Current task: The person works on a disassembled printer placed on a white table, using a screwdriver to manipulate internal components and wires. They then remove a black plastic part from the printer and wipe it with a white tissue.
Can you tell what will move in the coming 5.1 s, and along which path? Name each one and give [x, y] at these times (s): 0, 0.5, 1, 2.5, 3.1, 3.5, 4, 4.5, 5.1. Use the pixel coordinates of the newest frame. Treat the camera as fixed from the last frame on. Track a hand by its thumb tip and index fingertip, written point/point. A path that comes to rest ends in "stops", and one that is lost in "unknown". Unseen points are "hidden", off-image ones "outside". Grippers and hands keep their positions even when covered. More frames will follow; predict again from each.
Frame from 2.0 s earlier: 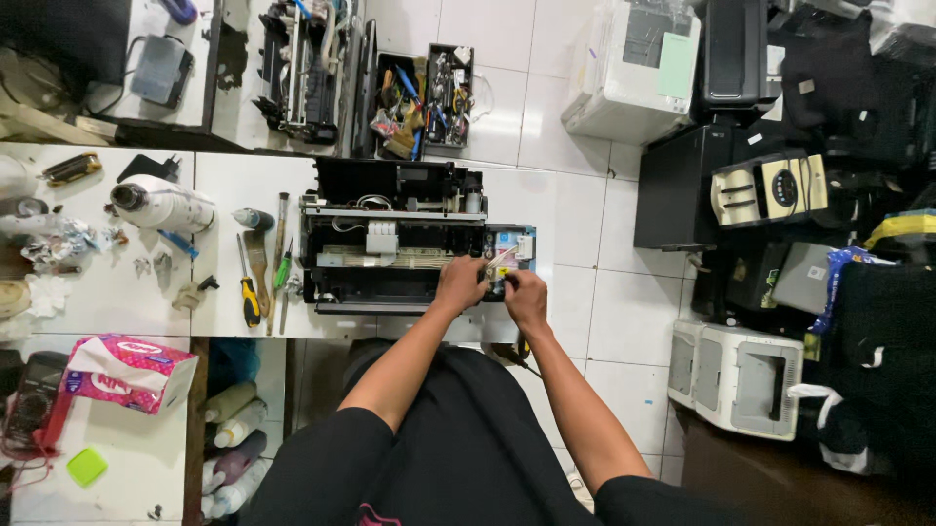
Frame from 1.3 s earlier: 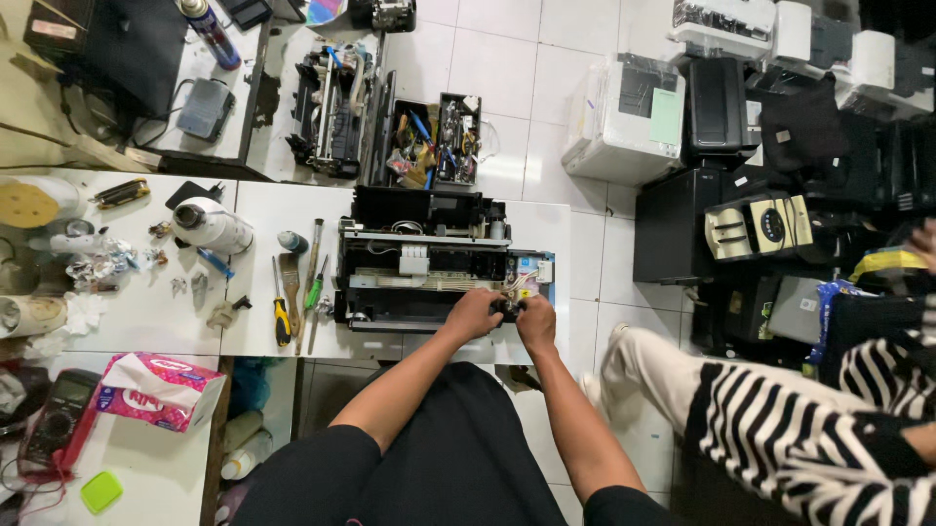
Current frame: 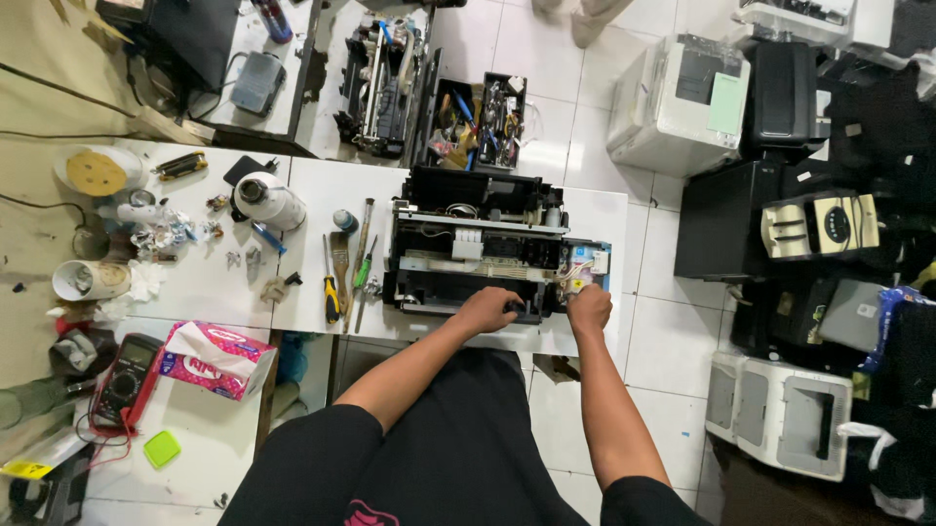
left hand: [517, 315]/[520, 305] [512, 315]/[516, 307] [520, 303]/[525, 289] [424, 320]/[418, 314] [413, 331]/[405, 306] [373, 387]/[372, 365] [336, 381]/[342, 359] [491, 309]/[496, 299] [495, 328]/[503, 308]
right hand: [575, 297]/[583, 300] [581, 298]/[584, 299] [574, 284]/[580, 281] [443, 341]/[444, 332] [416, 323]/[417, 327] [294, 284]/[299, 294] [298, 286]/[303, 272] [530, 312]/[532, 291] [566, 296]/[595, 288]

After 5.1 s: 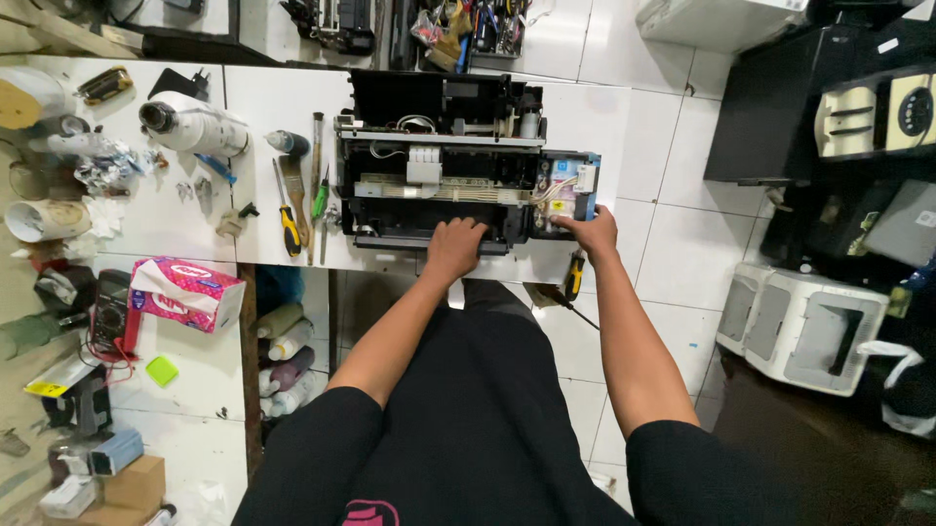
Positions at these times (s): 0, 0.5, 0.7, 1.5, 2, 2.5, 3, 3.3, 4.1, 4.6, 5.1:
yellow and black screwdriver: [575, 273] [575, 273] [575, 273] [598, 236] [596, 236] [556, 248] [383, 238] [314, 214] [323, 217] [330, 224] [330, 224]
left hand: [474, 253]/[483, 230] [474, 261]/[481, 232] [509, 260]/[507, 232] [465, 233]/[466, 230] [463, 241]/[457, 226] [509, 242]/[498, 215] [401, 248]/[397, 228] [338, 227]/[330, 212] [338, 235]/[330, 203] [351, 249]/[327, 217] [339, 237]/[314, 226]
right hand: [550, 217]/[589, 205] [567, 207]/[592, 204] [595, 239]/[611, 245] [573, 207]/[595, 218] [564, 218]/[590, 223] [564, 199]/[565, 212] [475, 219]/[468, 196] [493, 170]/[477, 175] [505, 232]/[503, 230] [577, 225]/[606, 220] [544, 227]/[594, 230]

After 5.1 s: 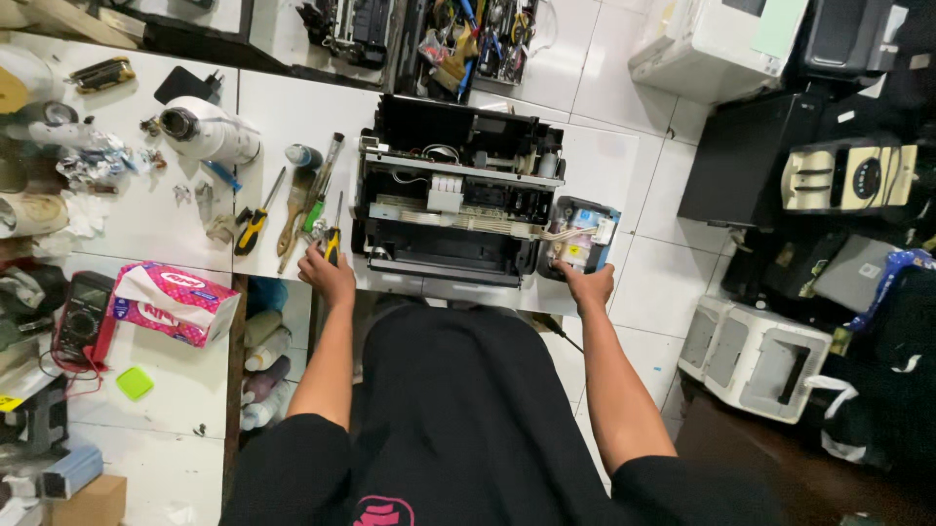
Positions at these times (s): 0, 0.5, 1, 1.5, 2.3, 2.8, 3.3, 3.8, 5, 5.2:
disassembled black printer: [459, 191] [460, 191] [449, 186] [457, 202] [480, 206] [484, 205] [479, 202] [475, 204] [473, 197] [478, 187]
blue-edged ink tank unit: [579, 240] [585, 249] [593, 266] [591, 288] [599, 292] [593, 270] [579, 263] [574, 271] [561, 280] [550, 280]
left hand: [342, 255]/[317, 243] [488, 188]/[496, 164] [478, 172]/[486, 171] [475, 186]/[488, 185] [509, 192]/[513, 192] [530, 205]/[541, 202] [597, 283]/[595, 286] [602, 289]/[601, 297] [571, 309]/[585, 280] [554, 316]/[572, 283]
right hand: [553, 263]/[597, 269] [551, 270]/[596, 281] [557, 286]/[597, 293] [553, 315]/[592, 313] [560, 314]/[594, 323] [560, 294]/[594, 304] [497, 192]/[469, 175] [487, 198]/[489, 193] [469, 162]/[459, 167] [493, 148]/[461, 153]

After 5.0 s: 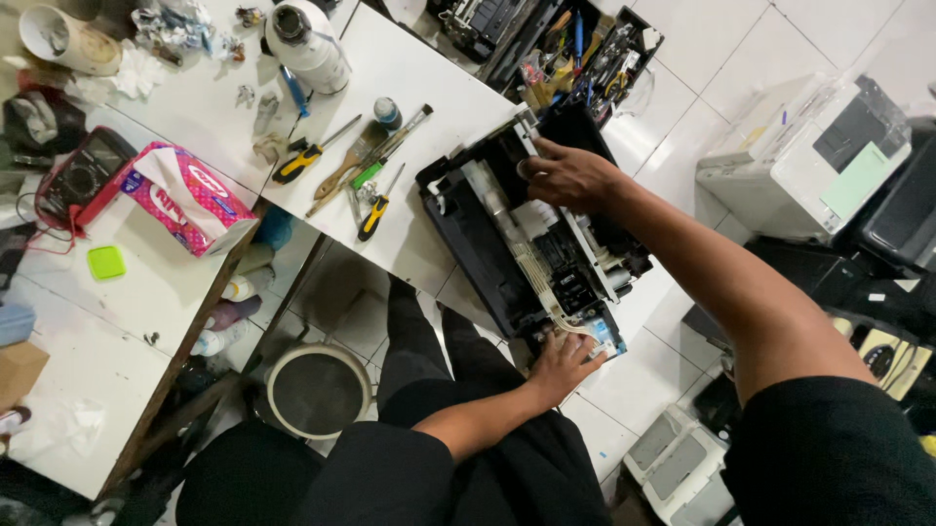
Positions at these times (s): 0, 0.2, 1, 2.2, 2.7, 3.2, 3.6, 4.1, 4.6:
disassembled black printer: [534, 226] [541, 219] [538, 207] [558, 223] [575, 232] [571, 239] [569, 244] [561, 247] [562, 245]
blue-edged ink tank unit: [582, 342] [570, 337] [534, 343] [424, 256] [437, 215] [435, 207] [445, 186] [449, 172] [442, 174]
left hand: [574, 372]/[602, 352] [552, 372]/[589, 349] [538, 347]/[556, 342] [423, 259]/[445, 266] [427, 203]/[457, 217] [415, 243]/[452, 204] [418, 209]/[458, 188] [429, 202]/[460, 179] [507, 272]/[518, 250]
right hand: [547, 192]/[536, 192] [575, 188]/[543, 179] [571, 196]/[550, 193] [578, 254]/[588, 234] [582, 269]/[600, 255] [571, 276]/[593, 263] [565, 279]/[587, 272] [547, 281]/[569, 278] [591, 311]/[604, 295]

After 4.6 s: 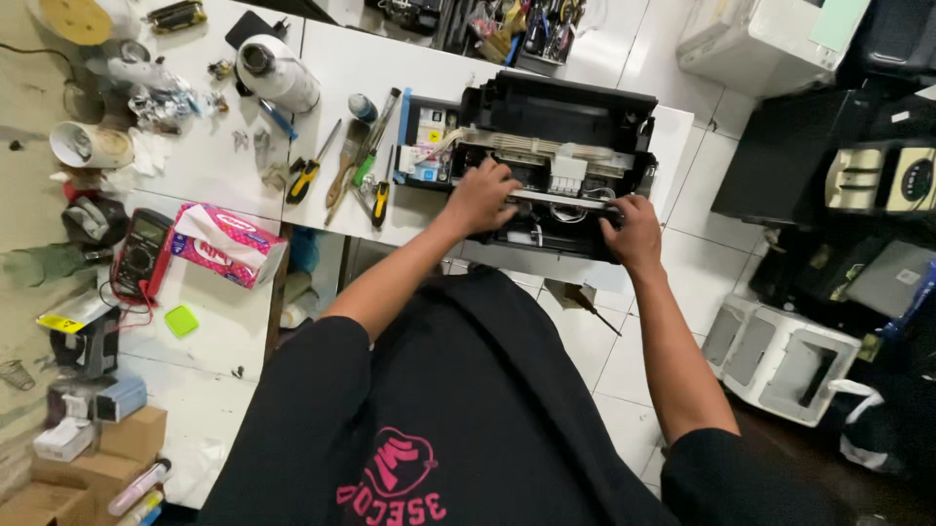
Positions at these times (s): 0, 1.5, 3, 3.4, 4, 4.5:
left hand: [514, 211]/[517, 188] [536, 245]/[538, 241] [533, 242]/[528, 234] stops
right hand: [603, 220]/[610, 201] [590, 255]/[589, 250] [587, 254]/[591, 243] [587, 249]/[590, 244] [593, 256]/[590, 248] [584, 256]/[586, 250]

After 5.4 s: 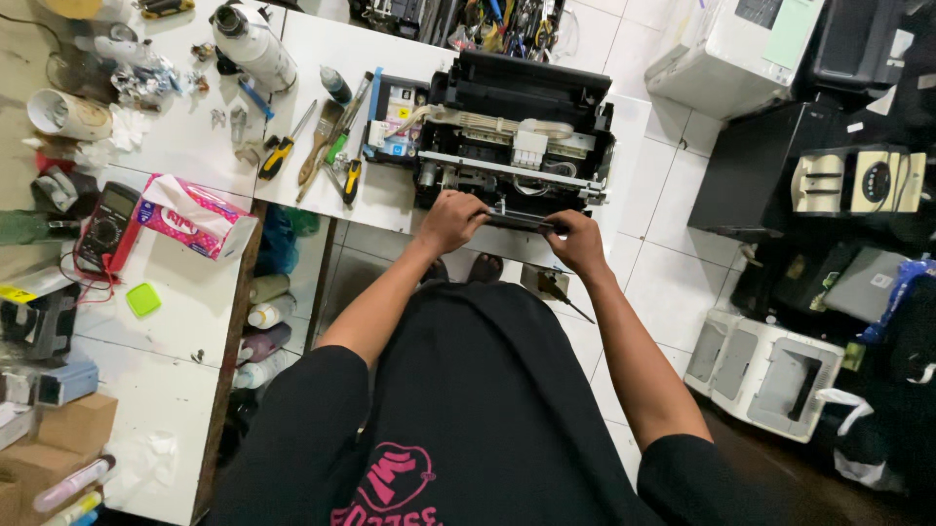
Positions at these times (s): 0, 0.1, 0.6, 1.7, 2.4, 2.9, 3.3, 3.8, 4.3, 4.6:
left hand: [489, 218]/[488, 214] [488, 219]/[488, 215] [490, 215]/[487, 215] [492, 217]/[489, 216] [488, 223]/[486, 226] [483, 234]/[480, 236] [496, 233]/[489, 232] [490, 230]/[490, 221] [294, 225]/[287, 216] [232, 246]/[192, 225]
right hand: [544, 232]/[542, 223] [546, 234]/[545, 223] [541, 229]/[544, 220] [541, 223]/[541, 222] [530, 230]/[538, 227] [529, 226]/[538, 227] [528, 237]/[536, 230] [523, 226]/[530, 220] [359, 211]/[365, 208] [234, 210]/[244, 188]

